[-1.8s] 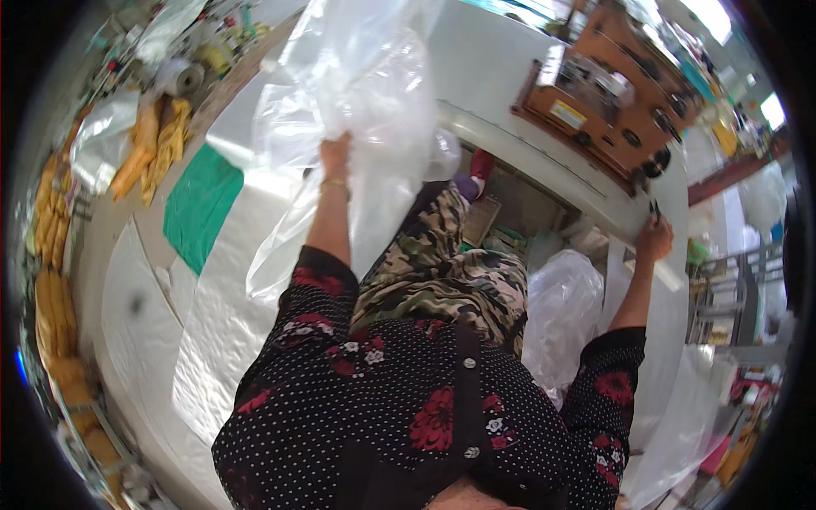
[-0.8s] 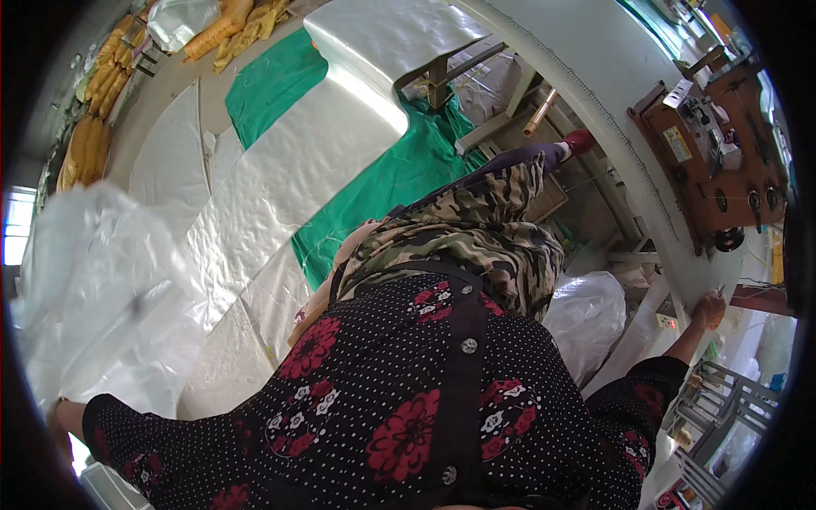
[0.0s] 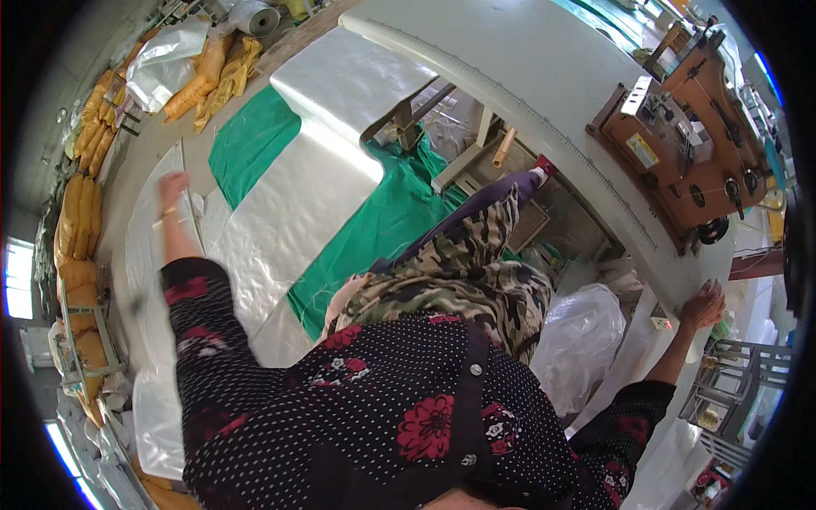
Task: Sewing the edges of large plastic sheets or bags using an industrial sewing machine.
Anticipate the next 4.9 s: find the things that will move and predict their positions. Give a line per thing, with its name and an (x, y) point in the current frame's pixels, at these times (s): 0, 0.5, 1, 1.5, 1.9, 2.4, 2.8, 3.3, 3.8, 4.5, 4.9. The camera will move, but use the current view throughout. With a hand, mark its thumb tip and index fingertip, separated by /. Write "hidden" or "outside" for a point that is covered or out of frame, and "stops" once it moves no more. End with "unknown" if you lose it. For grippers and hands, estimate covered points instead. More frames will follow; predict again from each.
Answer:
clear plastic sheet: (344, 79) (344, 79) (344, 83) (344, 88) (345, 90) (343, 80) (352, 101) (323, 160) (366, 194) (440, 197) (423, 197)
left hand: (184, 175)/(186, 176) (381, 124)/(372, 116) (376, 123)/(369, 118) (364, 114)/(361, 116) (332, 100)/(333, 102) (347, 117)/(347, 121) (378, 175)/(378, 179) (353, 254)/(354, 260) (312, 295)/(311, 296) (493, 257)/(501, 233) (487, 189)/(477, 170)
right hand: (710, 281)/(719, 280) (705, 296)/(707, 298) (709, 312)/(710, 318) (711, 317)/(713, 320) (711, 317)/(713, 320) (709, 314)/(711, 317) (543, 222)/(538, 211) (493, 150)/(456, 139) (496, 209)/(508, 200) (526, 245)/(527, 248) (518, 259)/(513, 259)

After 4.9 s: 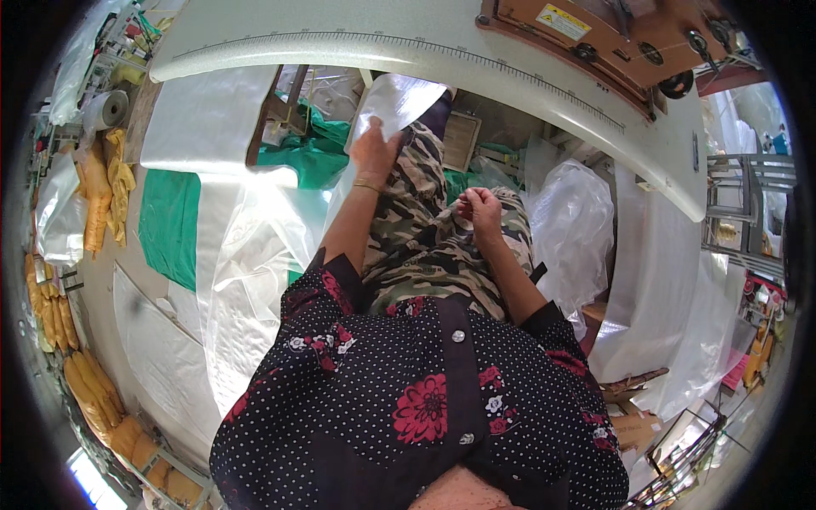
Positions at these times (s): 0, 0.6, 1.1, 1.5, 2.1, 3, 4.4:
clear plastic sheet: (334, 191) (336, 167) (330, 174) (320, 188) (360, 174) (386, 177) (327, 191)
left hand: (398, 135)/(377, 122) (369, 150)/(373, 147) (368, 163)/(357, 140) (296, 170)/(300, 174) (419, 259)/(417, 255) (384, 273)/(381, 271) (63, 109)/(91, 87)
right hand: (468, 190)/(464, 192) (461, 190)/(457, 195) (464, 183)/(460, 187) (472, 210)/(467, 214) (470, 316)/(420, 293) (498, 185)/(484, 195) (558, 195)/(559, 202)

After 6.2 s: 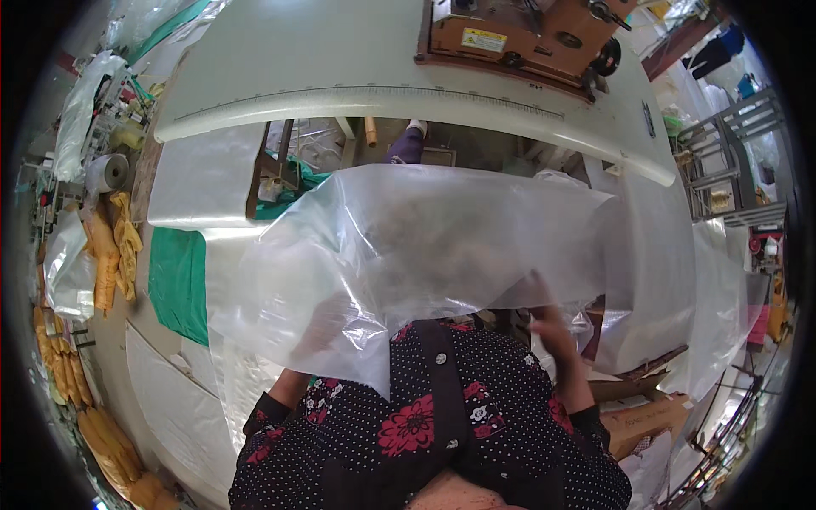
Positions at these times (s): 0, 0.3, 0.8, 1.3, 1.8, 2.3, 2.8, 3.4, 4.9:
clear plastic sheet: (395, 249) (397, 240) (341, 130) (240, 82) (313, 117) (326, 137) (349, 140) (338, 138) (482, 198)
clear plastic sheet: (653, 268) (653, 268) (653, 268) (653, 268) (653, 268) (653, 268) (653, 268) (653, 268) (620, 218)
left hand: (350, 306)/(351, 293) (297, 264)/(298, 247) (115, 62)/(114, 55) (295, 56)/(271, 46) (271, 66)/(248, 57) (246, 68)/(238, 58) (376, 85)/(369, 64) (365, 84)/(353, 65) (674, 120)/(676, 134)
right hand: (532, 317)/(531, 269) (494, 262)/(486, 262) (527, 214)/(512, 149) (347, 205)/(341, 141) (425, 152)/(415, 141) (458, 203)/(446, 199) (508, 225)/(517, 206) (551, 249)/(569, 243) unknown

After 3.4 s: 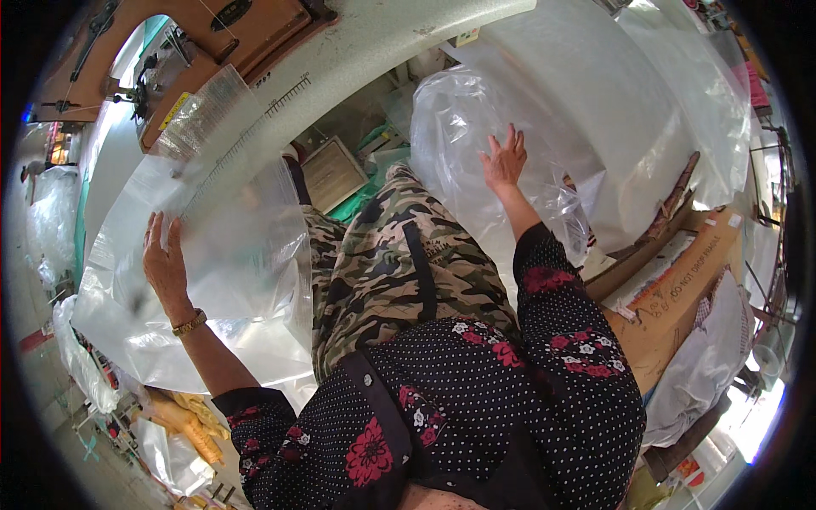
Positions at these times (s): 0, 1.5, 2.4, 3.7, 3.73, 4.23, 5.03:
clear plastic sheet: (210, 255) (141, 486) (141, 486) (217, 343) (217, 338) (234, 323) (213, 430)
clear plastic sheet: (599, 121) (481, 105) (63, 274) (210, 303) (209, 300) (197, 293) (205, 318)
left hand: (174, 222)/(159, 213) (86, 190)/(133, 136) (114, 383)/(98, 374) (216, 162)/(206, 137) (219, 159)/(205, 136) (196, 183)/(185, 176) (134, 269)/(133, 275)

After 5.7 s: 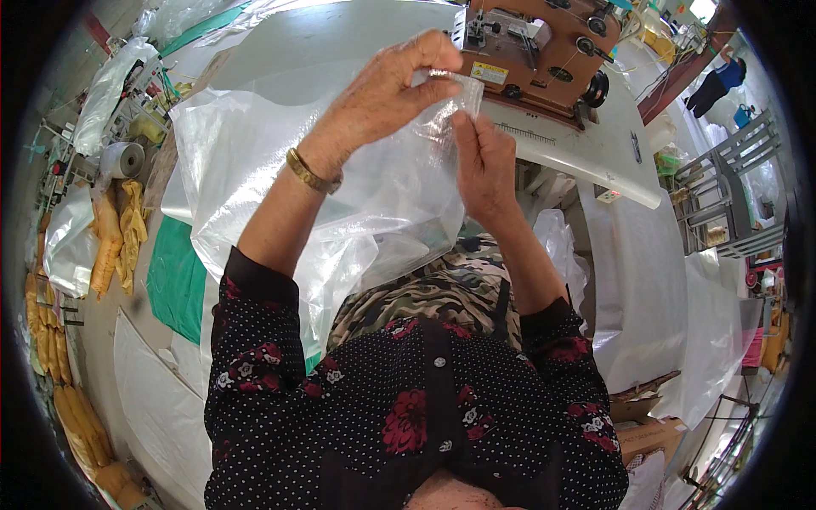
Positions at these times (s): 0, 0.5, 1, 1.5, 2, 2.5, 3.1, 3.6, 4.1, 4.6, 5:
clear plastic sheet: (338, 223) (520, 154) (418, 163) (468, 133) (440, 129) (432, 192) (425, 186) (406, 197) (403, 187) (427, 168) (469, 149)
clear plastic sheet: (312, 191) (336, 135) (356, 140) (376, 122) (381, 131) (389, 203) (389, 197) (379, 205) (378, 192) (387, 181) (408, 156)
left hand: (458, 86)/(445, 84) outside outside outside outside (480, 97)/(465, 101) (486, 99)/(473, 110) (490, 100)/(478, 118) (491, 92)/(478, 93) (492, 80)/(476, 82) (490, 65)/(472, 70)
right hand: (453, 120)/(458, 136) (363, 233)/(370, 222) (429, 149)/(419, 134) (475, 144)/(479, 147) (460, 262)/(447, 266) (499, 189)/(501, 182) (493, 133)/(493, 130) (484, 157)/(494, 115) (483, 177)/(498, 138) (488, 102)/(477, 125) (486, 91)/(480, 92)

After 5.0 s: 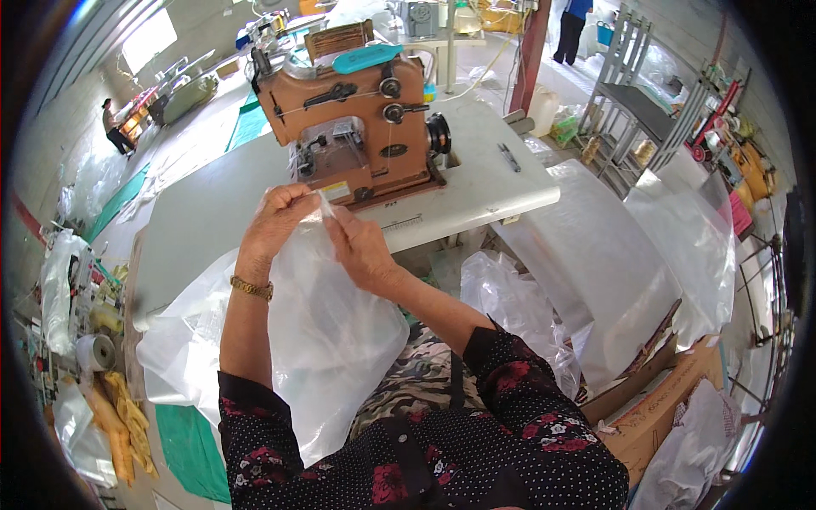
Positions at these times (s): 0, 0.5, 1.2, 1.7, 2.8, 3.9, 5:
clear plastic sheet: (300, 325) (306, 327) (296, 301) (295, 302) (290, 300) (283, 303) (257, 357)
clear plastic sheet: (293, 316) (299, 319) (290, 294) (289, 295) (283, 294) (276, 296) (253, 340)
left hand: (318, 197)/(307, 210) (319, 184)/(314, 200) (315, 167)/(311, 173) (299, 178)/(293, 175) (297, 169)/(295, 169) (310, 200)/(289, 169) (158, 388)/(158, 389)
right hand: (326, 224)/(326, 223) (348, 230)/(340, 184) (329, 192)/(317, 176) (325, 194)/(317, 181) (316, 193)/(309, 183) (317, 183)/(310, 172) (336, 301)/(343, 295)

